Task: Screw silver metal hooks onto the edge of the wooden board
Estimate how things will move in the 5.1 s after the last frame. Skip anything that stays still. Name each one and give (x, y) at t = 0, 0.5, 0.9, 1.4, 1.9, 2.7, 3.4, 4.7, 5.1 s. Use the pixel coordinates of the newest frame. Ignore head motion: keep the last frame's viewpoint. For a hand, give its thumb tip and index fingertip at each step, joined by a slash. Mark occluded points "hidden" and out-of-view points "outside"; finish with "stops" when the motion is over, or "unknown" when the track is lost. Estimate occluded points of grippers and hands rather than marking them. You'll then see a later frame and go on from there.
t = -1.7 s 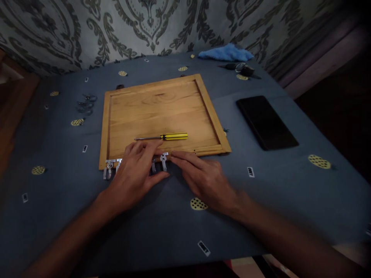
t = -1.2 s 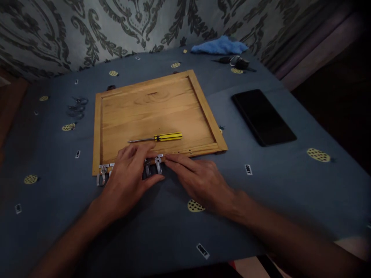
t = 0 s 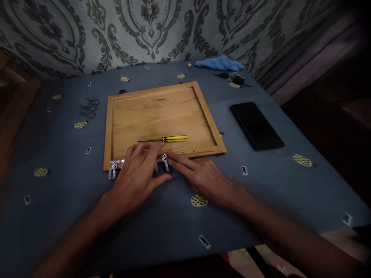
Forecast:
left hand: (166, 172)/(165, 146) (164, 169)/(164, 146) (165, 169)/(162, 143) (166, 170)/(164, 145) (166, 169)/(163, 147) (165, 169)/(164, 146) (170, 174)/(162, 149) (169, 174)/(161, 155) (165, 171)/(161, 153)
right hand: (186, 169)/(164, 160) (186, 168)/(164, 159) (185, 167)/(163, 159) (193, 159)/(176, 150) (191, 159)/(175, 152) (191, 157)/(176, 150) (104, 131)/(102, 133) (75, 103)/(101, 102) (163, 141)/(172, 137)

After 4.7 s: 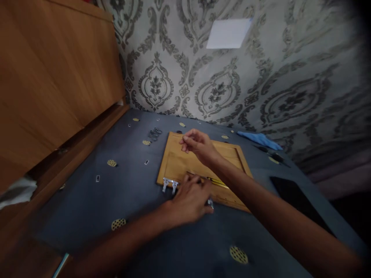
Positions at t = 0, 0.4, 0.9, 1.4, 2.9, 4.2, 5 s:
small metal screw: hidden hidden (222, 192) (220, 192) (209, 192) (209, 192) hidden
left hand: (213, 212)/(209, 191) (209, 207)/(210, 189) stops
right hand: (179, 136)/(185, 138) (228, 181)/(228, 181) (224, 191)/(220, 191) (221, 192)/(217, 193) (213, 194)/(206, 192) (212, 197)/(205, 196) (215, 196)/(208, 195)

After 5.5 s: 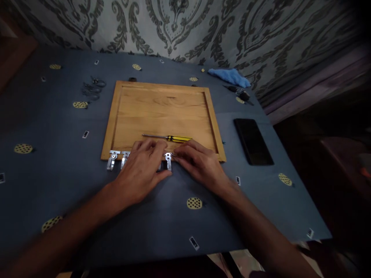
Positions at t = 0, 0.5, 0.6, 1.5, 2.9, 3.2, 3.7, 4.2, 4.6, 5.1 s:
yellow and black screwdriver: (170, 138) (170, 138) (170, 138) (170, 138) (171, 139) (184, 133) (201, 144) (192, 143) stops
right hand: (176, 157)/(172, 155) (175, 155)/(174, 157) (173, 155)/(174, 157) (170, 154)/(172, 157) (184, 145)/(181, 143) (194, 135)/(198, 133) (223, 127)/(216, 130) (205, 130)/(202, 132) (209, 130)/(206, 131) (209, 132)/(206, 133)

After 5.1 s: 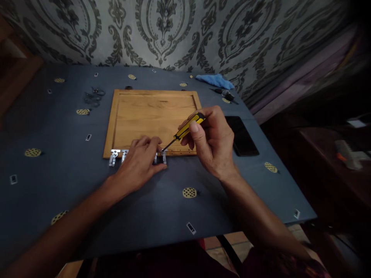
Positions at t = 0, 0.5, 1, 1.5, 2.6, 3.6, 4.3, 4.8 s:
yellow and black screwdriver: (179, 135) (177, 136) (173, 130) stops
right hand: (189, 123)/(189, 125) (181, 127)/(185, 128) (169, 121)/(169, 114) (162, 116)/(171, 109) (162, 120)/(175, 114) (160, 121)/(171, 121) (159, 128)/(174, 122) (156, 126)/(174, 124)

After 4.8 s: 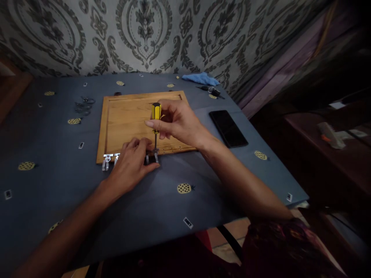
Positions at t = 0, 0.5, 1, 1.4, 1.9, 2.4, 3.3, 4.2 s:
yellow and black screwdriver: (156, 127) (157, 125) (155, 127) (155, 128) (155, 126) (156, 127) (155, 128) (165, 128)
right hand: (139, 126)/(157, 123) (139, 117)/(158, 118) (139, 123)/(153, 121) (137, 124)/(159, 121) (138, 123)/(161, 121) (139, 126)/(155, 125) (139, 126)/(158, 125) (155, 119)/(176, 125)

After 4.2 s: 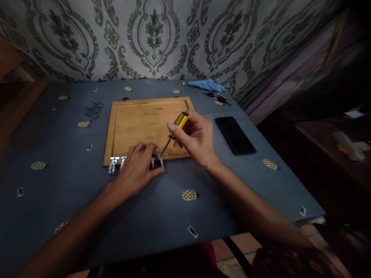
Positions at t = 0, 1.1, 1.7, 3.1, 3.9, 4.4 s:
yellow and black screwdriver: (173, 134) (170, 137) (168, 140) (162, 134) (163, 135) (168, 136)
right hand: (163, 126)/(183, 131) (161, 132)/(177, 136) (161, 138)/(161, 131) (152, 132)/(160, 127) (153, 134)/(167, 130) (157, 129)/(175, 129)

